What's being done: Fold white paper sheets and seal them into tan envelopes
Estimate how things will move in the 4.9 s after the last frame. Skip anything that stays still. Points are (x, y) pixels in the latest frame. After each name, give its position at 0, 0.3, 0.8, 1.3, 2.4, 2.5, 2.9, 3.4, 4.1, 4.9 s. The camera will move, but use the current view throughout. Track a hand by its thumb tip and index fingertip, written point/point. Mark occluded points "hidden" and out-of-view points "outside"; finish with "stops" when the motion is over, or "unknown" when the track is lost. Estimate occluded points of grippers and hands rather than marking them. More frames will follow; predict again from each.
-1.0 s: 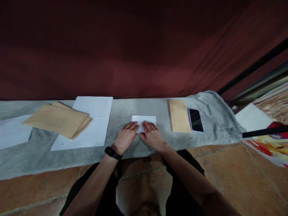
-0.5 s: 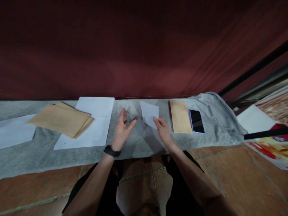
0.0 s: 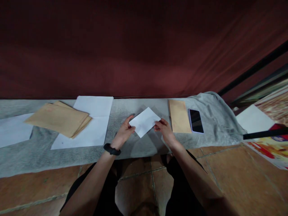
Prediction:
left hand: (136, 128)/(133, 116) (132, 128)/(131, 115) (141, 131)/(142, 123) (145, 136)/(145, 125) (138, 131)/(135, 120) (139, 132)/(137, 121) (141, 134)/(143, 123) (144, 136)/(142, 124) (143, 135)/(141, 124) (142, 132)/(141, 121)
right hand: (155, 122)/(156, 121) (154, 127)/(154, 130) (154, 131)/(157, 132) (144, 129)/(142, 122) (151, 126)/(153, 118) (149, 126)/(150, 118) (141, 131)/(140, 122) (151, 124)/(152, 118) (157, 125)/(155, 122) (144, 130)/(146, 120)

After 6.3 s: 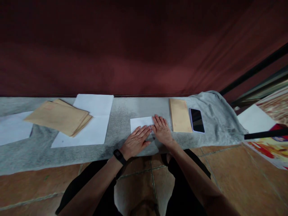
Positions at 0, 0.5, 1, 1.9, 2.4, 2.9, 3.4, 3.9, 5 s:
left hand: (150, 142)/(152, 130) (143, 131)/(142, 121) (140, 130)/(141, 121) (139, 128)/(134, 118) (135, 128)/(131, 118) (147, 136)/(148, 126) (146, 133)/(148, 124) (145, 131)/(143, 120) (140, 129)/(140, 120)
right hand: (152, 126)/(153, 118) (152, 126)/(153, 117) (141, 131)/(143, 121) (150, 129)/(153, 118) (153, 128)/(155, 118) (152, 128)/(151, 119) (147, 132)/(147, 122) (149, 131)/(152, 120) (141, 129)/(143, 120)

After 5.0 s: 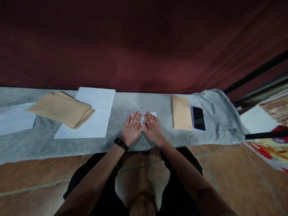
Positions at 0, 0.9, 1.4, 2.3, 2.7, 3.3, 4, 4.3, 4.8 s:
left hand: (141, 125)/(141, 115) (136, 123)/(134, 113) (141, 125)/(141, 116) (151, 124)/(153, 116) (150, 123)/(146, 113) (148, 132)/(150, 121) (146, 130)/(143, 118) (140, 131)/(142, 123) (136, 121)/(137, 120)
right hand: (142, 125)/(145, 115) (153, 124)/(154, 114) (156, 122)/(156, 114) (156, 121)/(154, 115) (156, 120)/(153, 114) (144, 127)/(143, 117) (150, 126)/(151, 115) (151, 125)/(152, 115) (159, 120)/(153, 115)

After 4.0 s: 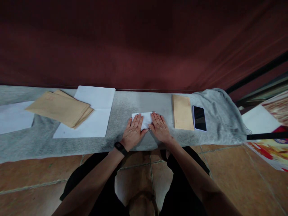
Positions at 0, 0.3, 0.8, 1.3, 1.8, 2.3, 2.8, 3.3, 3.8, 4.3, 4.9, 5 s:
left hand: (146, 130)/(143, 118) (140, 131)/(143, 122) (136, 120)/(137, 119) (136, 119)/(135, 111) (138, 121)/(140, 114) (145, 130)/(148, 118) (143, 127)/(140, 116) (143, 128)/(137, 116) (142, 128)/(138, 116) (140, 126)/(135, 115) (148, 130)/(150, 120) (151, 131)/(152, 121)
right hand: (150, 125)/(152, 115) (151, 124)/(153, 115) (160, 120)/(153, 115) (155, 121)/(155, 124) (156, 122)/(157, 121) (144, 125)/(144, 116) (147, 125)/(149, 115) (152, 123)/(156, 113) (142, 129)/(144, 118) (147, 127)/(150, 116) (151, 126)/(152, 116) (152, 126)/(153, 116)

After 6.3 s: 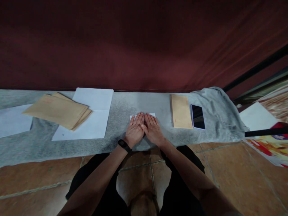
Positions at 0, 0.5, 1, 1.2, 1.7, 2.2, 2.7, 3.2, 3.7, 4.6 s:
left hand: (143, 126)/(145, 116) (145, 126)/(143, 116) (145, 126)/(143, 116) (143, 126)/(140, 115) (139, 123)/(139, 115) (138, 119)/(138, 117) (133, 128)/(141, 127) (140, 132)/(144, 121) (144, 130)/(139, 118) (150, 151)/(151, 141)
right hand: (142, 126)/(145, 116) (148, 125)/(151, 115) (155, 121)/(158, 113) (156, 121)/(159, 112) (147, 125)/(147, 116) (151, 119)/(150, 111) (163, 112)/(159, 109) (141, 129)/(142, 119) (146, 127)/(149, 116) (136, 134)/(131, 128)

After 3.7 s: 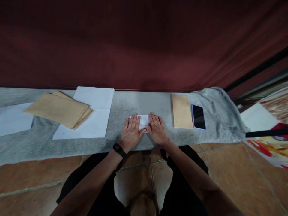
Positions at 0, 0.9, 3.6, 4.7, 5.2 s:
tan envelope: (58, 110) (58, 110) hidden (102, 105) (105, 109)
left hand: (145, 130)/(140, 118) (151, 151)/(152, 141) unknown
right hand: (146, 126)/(149, 116) (137, 134)/(132, 127) (151, 125)/(151, 116) (149, 123)/(148, 116) (149, 121)/(148, 117)

